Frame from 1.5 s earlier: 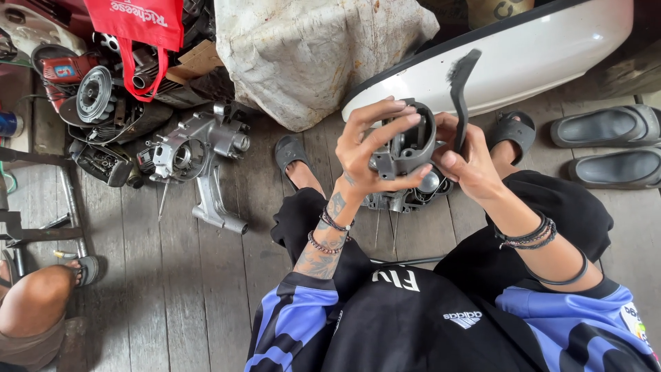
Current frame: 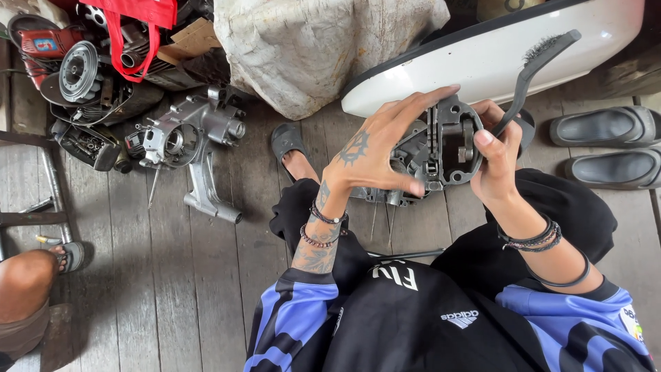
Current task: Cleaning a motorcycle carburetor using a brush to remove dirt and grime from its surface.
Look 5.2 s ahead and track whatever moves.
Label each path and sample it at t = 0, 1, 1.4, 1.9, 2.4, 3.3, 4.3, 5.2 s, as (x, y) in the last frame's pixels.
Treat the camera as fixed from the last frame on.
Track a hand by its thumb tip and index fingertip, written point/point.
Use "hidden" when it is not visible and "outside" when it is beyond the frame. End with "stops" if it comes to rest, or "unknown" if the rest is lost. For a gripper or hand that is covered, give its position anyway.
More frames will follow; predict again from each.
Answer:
gray metal engine part with toothed wheel: (452, 143) (448, 147) (450, 130) (437, 125) (445, 119) (433, 122) (442, 117) (366, 85)
dark gray bent-handle brush: (519, 93) (514, 94) (505, 77) (496, 68) (496, 66) (491, 74) (502, 76) (439, 99)
left hand: (428, 195)/(451, 89) (423, 99)/(435, 81) (443, 130)/(440, 87) (439, 161)/(431, 78) (453, 160)/(434, 71) (449, 167)/(417, 74) (450, 150)/(430, 78) (356, 77)/(354, 59)
right hand: (478, 131)/(464, 123) (482, 119)/(462, 102) (483, 106)/(455, 102) (472, 101)/(451, 96) (477, 97)/(450, 90) (478, 112)/(452, 102) (478, 107)/(472, 90) (438, 128)/(422, 102)

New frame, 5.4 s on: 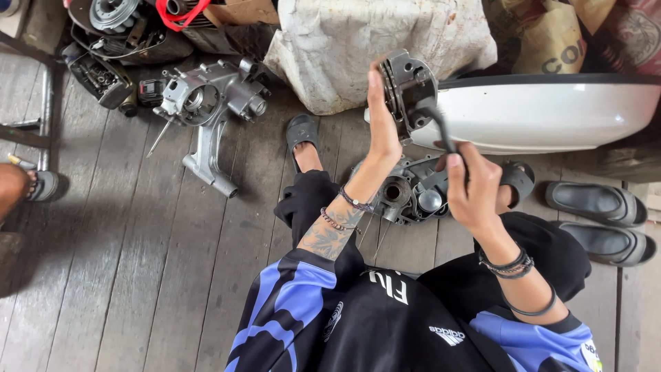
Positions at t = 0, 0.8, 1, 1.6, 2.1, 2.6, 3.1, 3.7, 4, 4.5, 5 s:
gray metal engine part with toothed wheel: (409, 95) (440, 117) (419, 102) (459, 124) (455, 123) (458, 128) (462, 127) (451, 123) (466, 139) (445, 126) (455, 151)
dark gray bent-handle brush: (445, 136) (455, 151) (458, 150) (498, 146) (498, 144) (507, 145) (511, 149) (485, 148) (474, 162) (476, 160) (467, 169)
left hand: (372, 84)/(370, 68) (434, 97)/(451, 76) (400, 66)/(434, 79) (457, 92)/(465, 103) (470, 86)/(455, 90) (470, 107)/(475, 93) (472, 105)/(481, 105) (446, 105)/(467, 91) (439, 119)/(471, 102) (407, 104)/(454, 87) (442, 146)/(466, 129)
right hand: (455, 154)/(442, 158) (460, 159)/(455, 174) (467, 160)/(463, 165) (507, 150)/(517, 168) (502, 150)/(516, 162) (505, 142)/(528, 144) (508, 146)/(532, 147) (484, 152)/(499, 162) (470, 168)/(478, 173) (483, 172)/(477, 164) (467, 172)/(473, 168)

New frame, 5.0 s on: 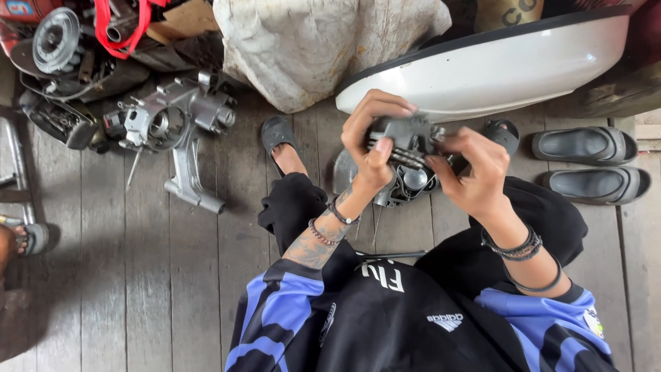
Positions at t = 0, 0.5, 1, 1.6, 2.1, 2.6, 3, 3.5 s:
gray metal engine part with toothed wheel: (403, 141) (403, 134) (378, 125) (361, 120) (375, 121) (384, 128) (360, 115) (372, 111)
dark gray bent-handle brush: (429, 151) (419, 151) (411, 153) (411, 152) (413, 149) (413, 147) (413, 133) (440, 116)
left hand: (386, 140)/(412, 114) (369, 116)/(397, 103) (338, 105)/(374, 96) (318, 98)/(348, 89) (334, 95)/(367, 91) (349, 95)/(384, 97) (318, 79)/(350, 84) (337, 67)/(374, 75)
right hand: (429, 153)/(435, 148) (420, 159)/(428, 156) (420, 160)/(427, 163) (420, 162)/(426, 165) (420, 156)/(427, 158) (417, 156)/(424, 159) (423, 145)/(431, 144) (451, 126)/(454, 117)

